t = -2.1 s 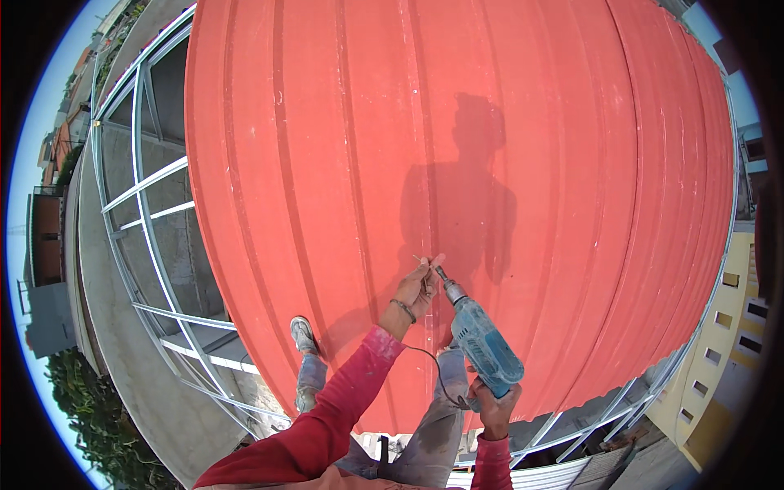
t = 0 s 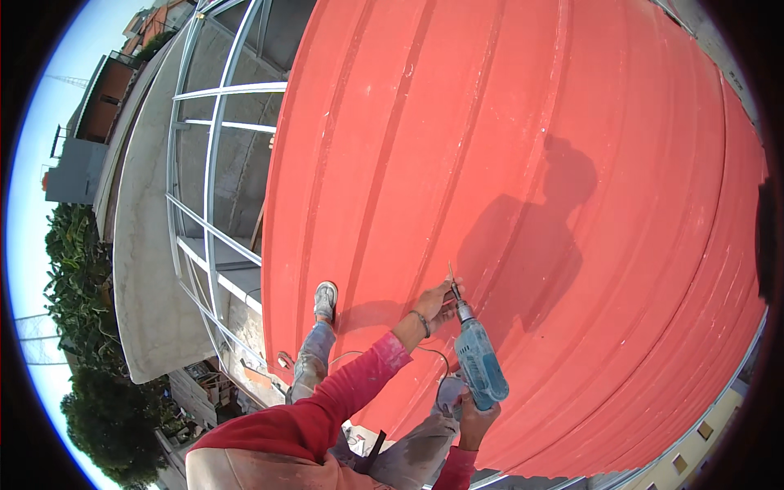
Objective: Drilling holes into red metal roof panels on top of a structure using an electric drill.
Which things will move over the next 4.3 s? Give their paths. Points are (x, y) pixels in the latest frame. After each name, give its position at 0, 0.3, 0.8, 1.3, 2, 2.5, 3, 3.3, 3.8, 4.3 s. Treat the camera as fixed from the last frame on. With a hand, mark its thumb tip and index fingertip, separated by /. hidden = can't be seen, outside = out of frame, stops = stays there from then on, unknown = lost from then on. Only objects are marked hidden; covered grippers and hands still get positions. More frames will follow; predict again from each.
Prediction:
teal corded electric drill: (479, 361) (461, 349) (474, 244) (493, 211) (517, 135) (504, 127) stops
brass-colored roofing screw: (450, 269) (416, 263) (409, 160) (439, 128) (500, 68) (486, 69) stops
left hand: (447, 275)/(459, 282) (428, 273)/(441, 277) (397, 209)/(404, 212) (403, 146)/(373, 126) (403, 153)/(374, 132) (405, 160)/(375, 138) (416, 115)/(384, 98) stops
right hand: (462, 388)/(469, 383) (447, 374)/(452, 369) (464, 273)/(474, 271) (490, 237)/(492, 229) (505, 157)/(518, 173) (462, 104)/(492, 96) stops

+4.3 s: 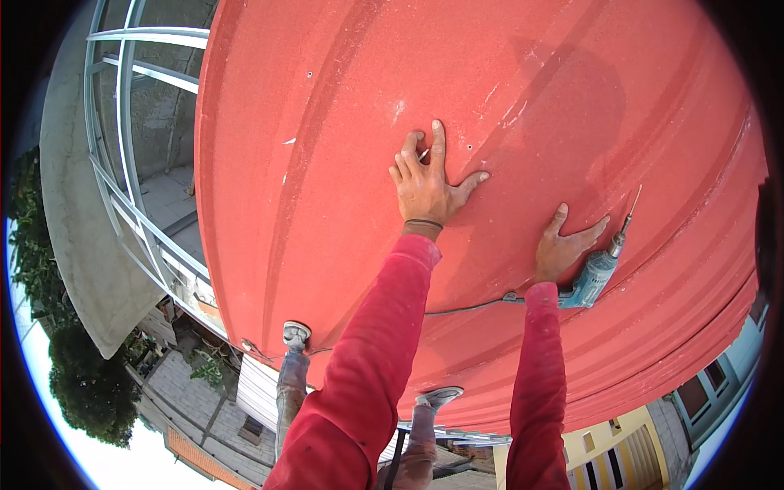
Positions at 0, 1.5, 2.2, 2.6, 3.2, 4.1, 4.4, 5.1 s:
teal corded electric drill: (593, 278) (616, 287) (592, 263) (589, 237) (590, 208) (577, 177) (572, 169) (568, 192)
brass-colored roofing screw: (636, 200) (484, 151) (450, 163) (440, 165) (436, 176) (434, 181) (432, 179) (466, 155)
brass-colored roofing screw: (424, 153) (423, 151) (428, 149) (430, 148) (437, 144) (433, 142) (431, 143) hidden
right hand: (563, 206)/(609, 218) (600, 358)/(606, 336) (565, 336)/(587, 318) (569, 313)/(617, 276) (581, 267)/(627, 253) (573, 235)/(618, 215) (574, 224)/(611, 205) (562, 242)/(597, 212)

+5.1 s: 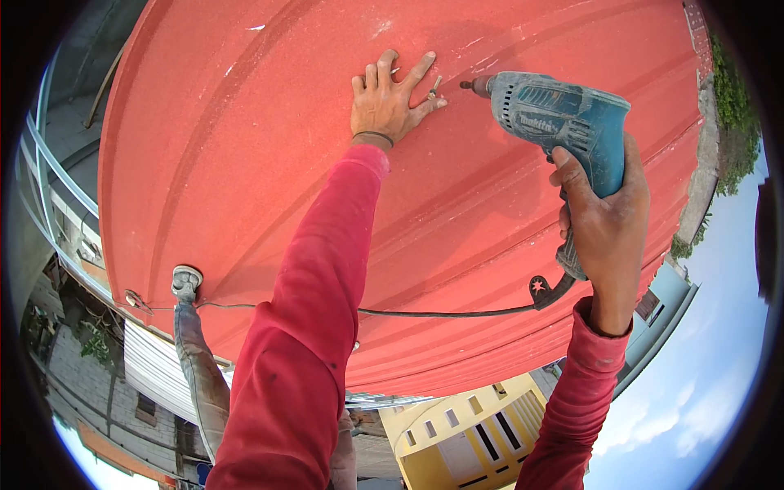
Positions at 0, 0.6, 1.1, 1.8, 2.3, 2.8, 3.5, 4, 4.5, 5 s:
teal corded electric drill: (559, 119) (550, 123) (556, 121) (554, 119) (595, 157) (588, 117) (572, 103) (569, 101) (572, 125) (563, 114)
brass-colored roofing screw: (435, 86) (431, 81) (427, 84) (452, 55) (448, 70) (443, 73) hidden hidden hidden hidden
left hand: (440, 103)/(426, 55) (430, 81)/(439, 59) (433, 80)/(448, 61) (452, 68)/(445, 59) (445, 72)/(440, 65) (441, 77)/(437, 69) (437, 81)/(438, 72) (436, 87)/(441, 75) (432, 84)/(441, 73) (435, 82)/(440, 68)
right hand: (557, 150)/(578, 138) (540, 139)/(560, 141) (550, 134)/(564, 141) (542, 136)/(565, 143) (594, 182)/(595, 182) (589, 149)/(594, 146) (569, 142)/(592, 126) (569, 141)/(590, 128) (568, 163)/(587, 156) (557, 144)/(577, 127)

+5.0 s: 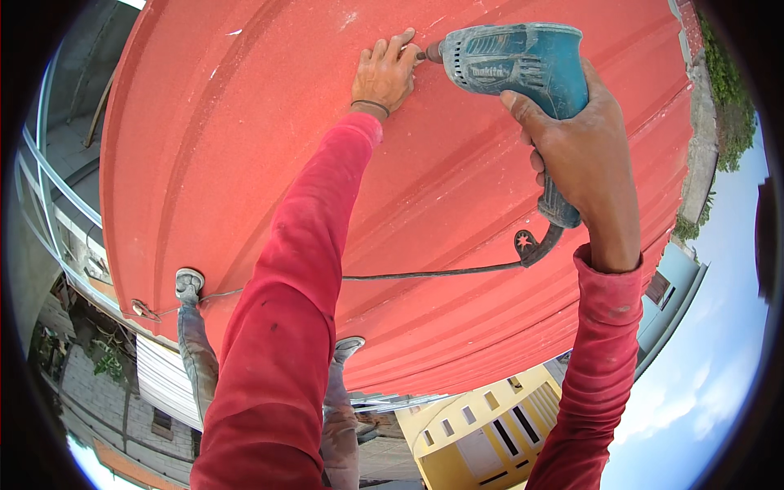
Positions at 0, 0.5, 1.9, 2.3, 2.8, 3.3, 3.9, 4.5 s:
teal corded electric drill: (517, 64) (523, 57) (502, 87) (511, 63) (500, 60) (501, 67) (491, 61) (488, 59)
left hand: (408, 66)/(411, 52) (408, 66)/(412, 57) (403, 63)/(407, 52) (417, 57)/(416, 46) (415, 63)/(413, 48) (413, 68)/(415, 50) (434, 70)/(428, 37) (416, 65)/(426, 39)
right hand: (514, 92)/(536, 75) (520, 89)/(540, 83) (491, 126)/(518, 106) (504, 97)/(529, 88) (498, 85)/(525, 65) (499, 104)/(529, 86) (487, 93)/(518, 68) (480, 94)/(512, 69)

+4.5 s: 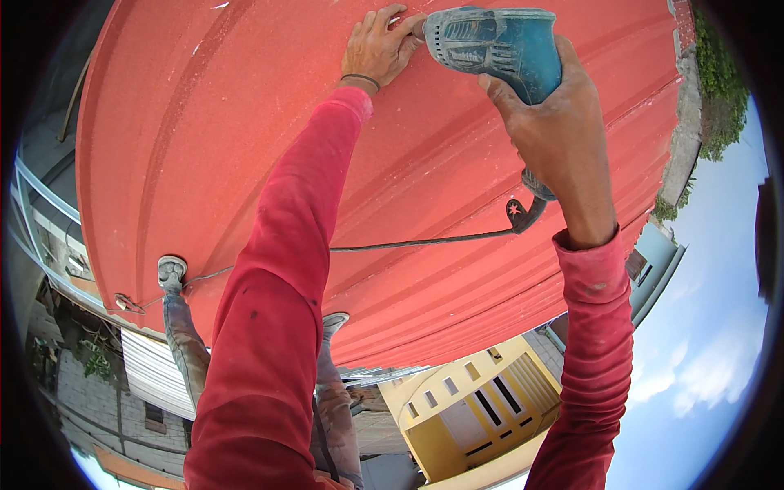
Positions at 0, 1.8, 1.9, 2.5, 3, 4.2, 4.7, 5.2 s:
teal corded electric drill: (495, 44) (460, 30) (458, 34) (457, 58) (413, 55) (450, 107) (450, 114) (444, 121)
left hand: (408, 41)/(420, 16) (413, 42)/(409, 2) (414, 41)/(408, 1) (413, 42)/outside (401, 37)/(395, 5) (408, 37)/outside outside outside
right hand: (485, 77)/(517, 55) (477, 44)/(505, 5) (477, 43)/(508, 5) (452, 62)/(478, 19) (439, 87)/(458, 45) (426, 117)/(459, 145) (424, 126)/(460, 149) (421, 130)/(457, 153)

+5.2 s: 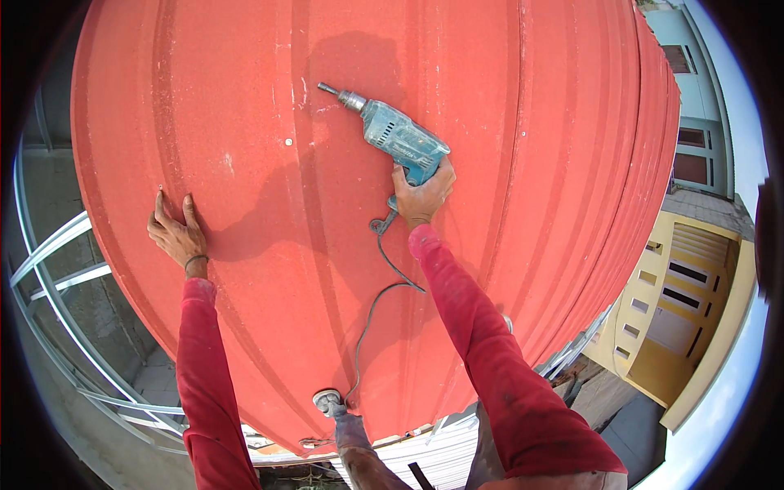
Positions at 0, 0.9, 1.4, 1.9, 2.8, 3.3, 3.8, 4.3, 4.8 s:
teal corded electric drill: (404, 141) (412, 132) (417, 127) (397, 169) (318, 231) (186, 175) (117, 184) (98, 209) (129, 157)
brass-colored roofing screw: hidden hidden hidden (257, 306) (210, 224) (151, 193) (158, 182) (164, 174) hidden
left hand: (189, 195)/(157, 192) (200, 191)/(164, 195) (190, 198)/(163, 198) (252, 299)/(253, 286) (199, 223)/(216, 207) (172, 170)/(172, 152) (164, 172)/(169, 150) (166, 171)/(162, 167) (165, 165)/(165, 163)
right hand: (397, 166)/(442, 152) (406, 160)/(446, 150) (408, 153)/(442, 143) (414, 183)/(399, 183) (346, 265)/(348, 224) (211, 213)/(214, 147) (131, 200)/(127, 144) (100, 204)/(90, 156) (99, 213)/(87, 163)

